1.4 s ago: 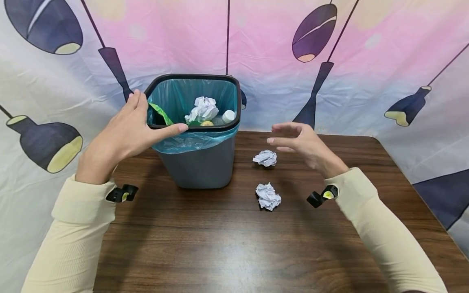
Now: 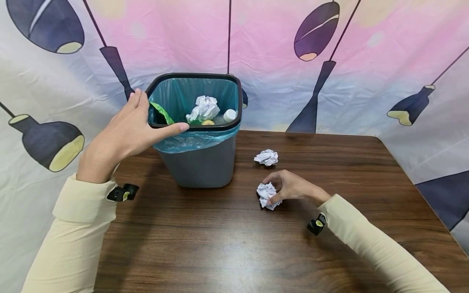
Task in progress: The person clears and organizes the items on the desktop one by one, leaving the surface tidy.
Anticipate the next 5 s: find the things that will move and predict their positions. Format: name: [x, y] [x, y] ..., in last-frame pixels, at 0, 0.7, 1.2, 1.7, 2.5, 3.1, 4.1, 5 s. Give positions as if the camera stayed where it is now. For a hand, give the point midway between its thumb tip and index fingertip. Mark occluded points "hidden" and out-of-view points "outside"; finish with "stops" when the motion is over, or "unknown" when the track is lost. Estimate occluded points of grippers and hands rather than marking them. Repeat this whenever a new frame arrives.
larger crumpled white paper ball: [269, 195] [270, 191] [276, 156] [282, 119] [264, 89] [243, 83] [219, 119] [219, 119]
right hand: [260, 195] [263, 190] [271, 154] [278, 116] [262, 85] [240, 78] [239, 78] [261, 107]

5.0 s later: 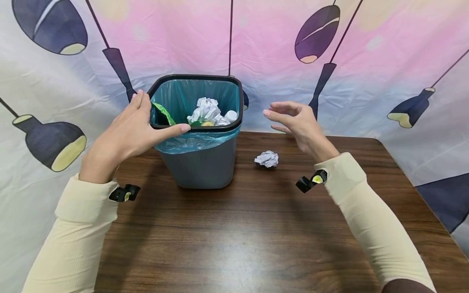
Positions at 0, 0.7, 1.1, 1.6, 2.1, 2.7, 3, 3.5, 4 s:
smaller crumpled white paper ball: [267, 160] [267, 160] [266, 159] [267, 158] [272, 150] [280, 123] [283, 114] [279, 95] [260, 81]
right hand: [262, 108] [257, 146] [257, 153] [261, 157] [267, 149] [276, 121] [279, 110] [276, 92] [260, 78]

